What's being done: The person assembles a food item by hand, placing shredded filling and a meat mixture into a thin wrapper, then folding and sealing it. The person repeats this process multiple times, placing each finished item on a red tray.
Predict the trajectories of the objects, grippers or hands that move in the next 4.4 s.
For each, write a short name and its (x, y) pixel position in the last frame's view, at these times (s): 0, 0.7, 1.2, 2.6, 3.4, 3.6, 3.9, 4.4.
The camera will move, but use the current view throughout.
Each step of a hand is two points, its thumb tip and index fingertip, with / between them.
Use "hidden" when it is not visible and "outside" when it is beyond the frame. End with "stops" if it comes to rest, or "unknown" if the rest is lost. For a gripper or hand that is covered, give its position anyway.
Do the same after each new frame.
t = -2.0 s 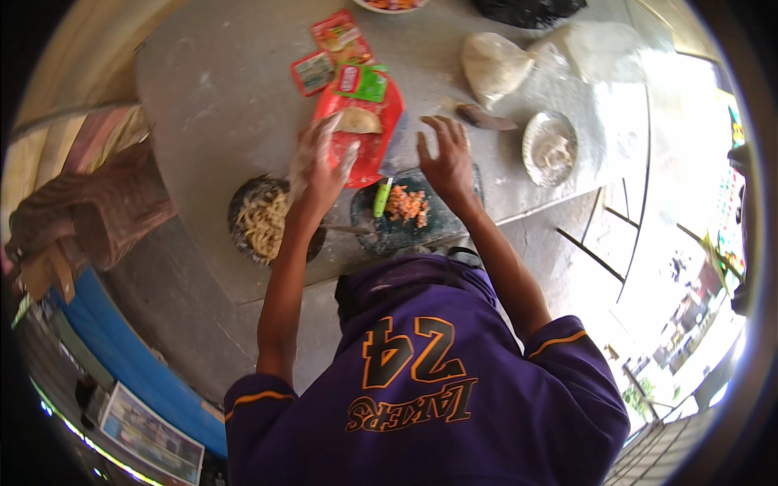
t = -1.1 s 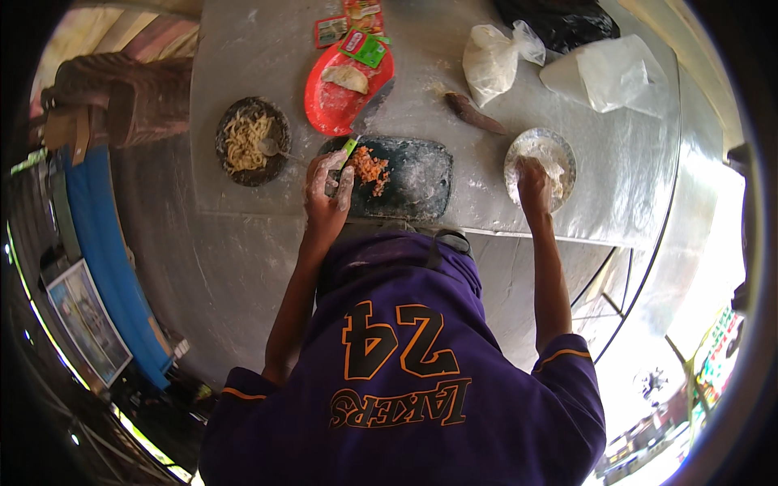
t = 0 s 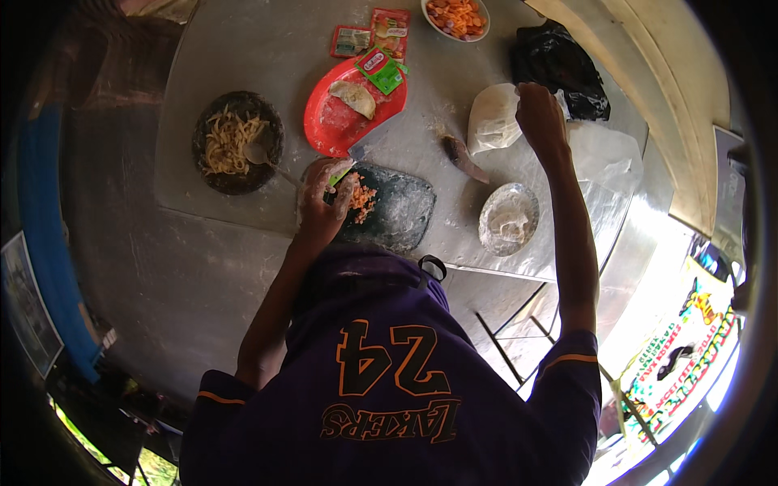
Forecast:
left hand: (348, 176)/(347, 161) (360, 179)/(358, 166) (352, 183)/(353, 166) (327, 176)/(329, 160) (311, 172)/(309, 156) stops
right hand: (527, 95)/(520, 93) (528, 107)/(521, 95) (520, 108)/(506, 74) (490, 110)/(511, 80) (372, 89)/(369, 76) (369, 93)/(368, 77) (374, 89)/(374, 74) (362, 121)/(361, 94)

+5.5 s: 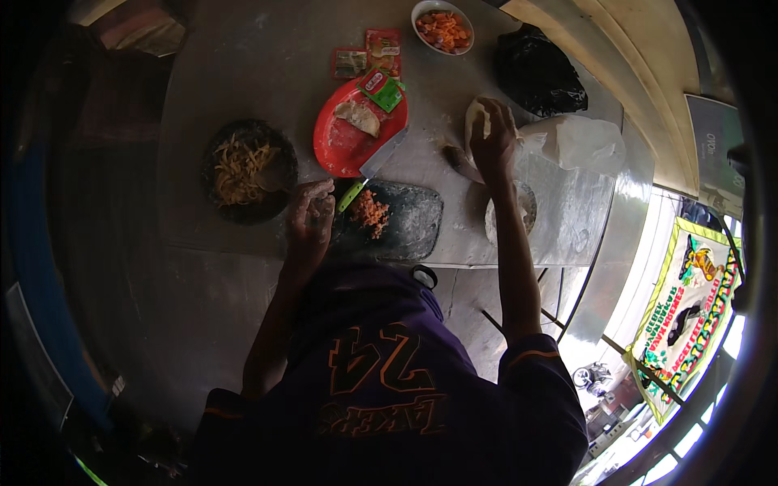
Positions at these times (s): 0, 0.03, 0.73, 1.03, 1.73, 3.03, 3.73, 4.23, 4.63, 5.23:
left hand: (331, 199)/(331, 183) (333, 199)/(334, 184) (332, 251)/(327, 236) (332, 265)/(327, 250) (287, 250)/(284, 235) (207, 247)/(207, 236) (205, 244)/(205, 232) (206, 244)/(205, 231) (206, 247)/(206, 233) (221, 251)/(218, 237)
right hand: (473, 118)/(475, 101) (496, 119)/(496, 105) (483, 118)/(481, 105) (486, 114)/(480, 107) (451, 110)/(452, 100) (361, 133)/(373, 105) (352, 134)/(364, 108) (346, 138)/(360, 112) (342, 138)/(357, 112) (440, 117)/(451, 98)

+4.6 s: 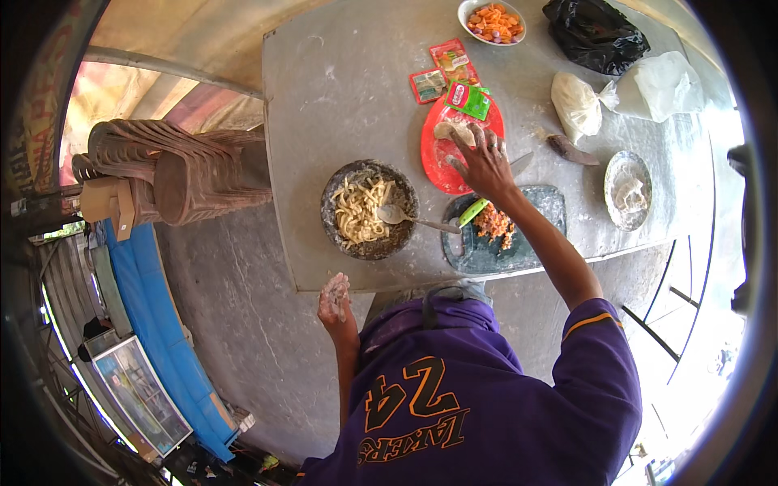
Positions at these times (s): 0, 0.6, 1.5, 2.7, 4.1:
left hand: (340, 288)/(338, 276) (355, 289)/(351, 277) (464, 157)/(444, 148) (477, 150)/(435, 152) (483, 150)/(441, 145)
right hand: (450, 160)/(455, 132) (531, 113)/(533, 91) (582, 99)/(577, 92) (469, 131)/(460, 125) (489, 150)/(460, 128)

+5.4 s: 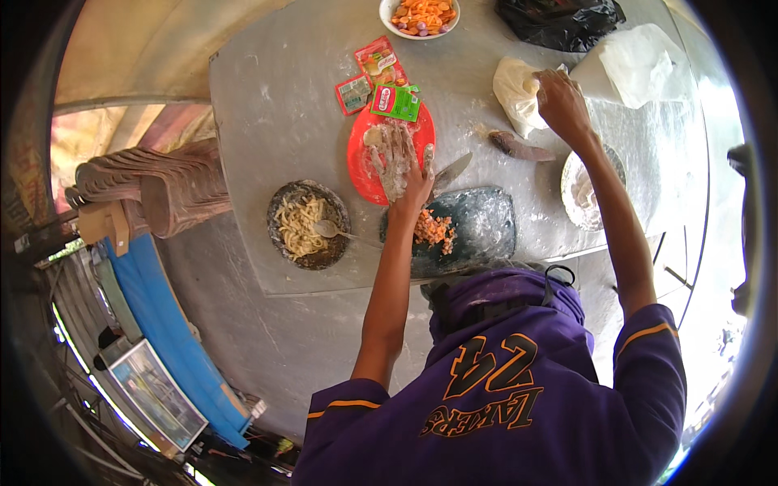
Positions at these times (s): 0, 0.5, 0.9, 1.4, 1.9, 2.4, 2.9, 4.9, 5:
left hand: (430, 154)/(400, 129) (410, 172)/(384, 151) (403, 256)/(378, 229) (363, 260)/(343, 238) (308, 270)/(291, 254) (292, 267)/(278, 252) (292, 257)/(280, 240) (310, 274)/(296, 259) (312, 275)/(298, 260)
right hand: (544, 89)/(538, 74) (538, 85)/(528, 75) (541, 101)/(530, 86) (539, 93)/(527, 81) (487, 100)/(487, 91) (402, 154)/(408, 126) (395, 155)/(395, 126) (395, 153)/(382, 123) (395, 152)/(381, 122)

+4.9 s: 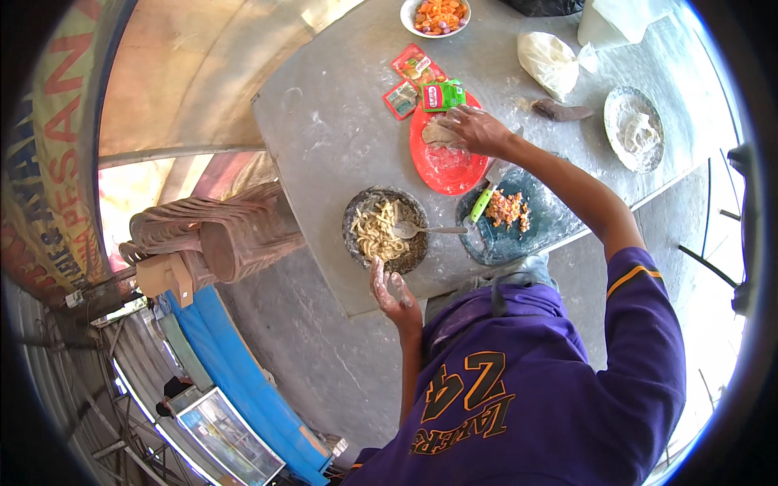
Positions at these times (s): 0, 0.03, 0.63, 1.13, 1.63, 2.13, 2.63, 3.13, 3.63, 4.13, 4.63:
folded dough dumpling: (440, 132) (440, 132) (438, 114) (445, 128) (448, 130) stops
left hand: (394, 275)/(378, 262) (396, 276)/(380, 263) (421, 297)/(406, 285) (437, 308)/(427, 296) (395, 284)/(390, 273) (353, 281)/(350, 270) (374, 281)/(369, 269) (443, 259)/(434, 246) (443, 252)/(437, 239) (384, 290)/(379, 281) (349, 279)/(346, 269)
right hand: (452, 146)/(433, 120) (452, 145)/(432, 120) (436, 118)/(441, 110) (442, 125)/(431, 123) (455, 162)/(446, 130) (463, 158)/(454, 129) (541, 79)/(535, 63) (564, 52)/(551, 45) (503, 101)/(499, 93) (470, 141)/(458, 129) (476, 154)/(461, 130)

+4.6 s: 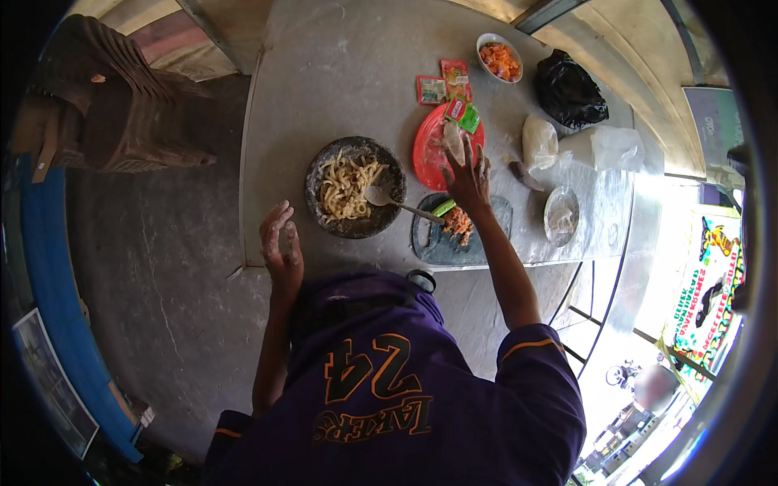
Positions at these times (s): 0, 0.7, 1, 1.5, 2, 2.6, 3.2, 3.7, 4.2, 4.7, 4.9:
folded dough dumpling: (452, 141) (454, 142) (448, 139) (450, 136) (446, 128) (442, 124) (443, 142) (438, 144) (434, 144) (431, 149) (439, 144)
left hand: (288, 226)/(291, 212) (286, 218)/(290, 202) (284, 219)/(286, 206) (285, 218)/(286, 202) (283, 220)/(287, 206) (295, 234)/(295, 219) (364, 277)/(361, 263) (385, 258)/(384, 243) (360, 241)/(361, 228) (300, 223)/(305, 209) (286, 219)/(290, 206)
right hand: (445, 170)/(448, 145) (451, 153)/(471, 134) (440, 149)/(456, 135) (449, 147)/(461, 132) (435, 149)/(451, 126) (433, 136)/(446, 116) (443, 136)/(435, 130) (440, 149)/(445, 133) (420, 155)/(438, 132) (426, 150)/(444, 141) (438, 143)/(454, 137)

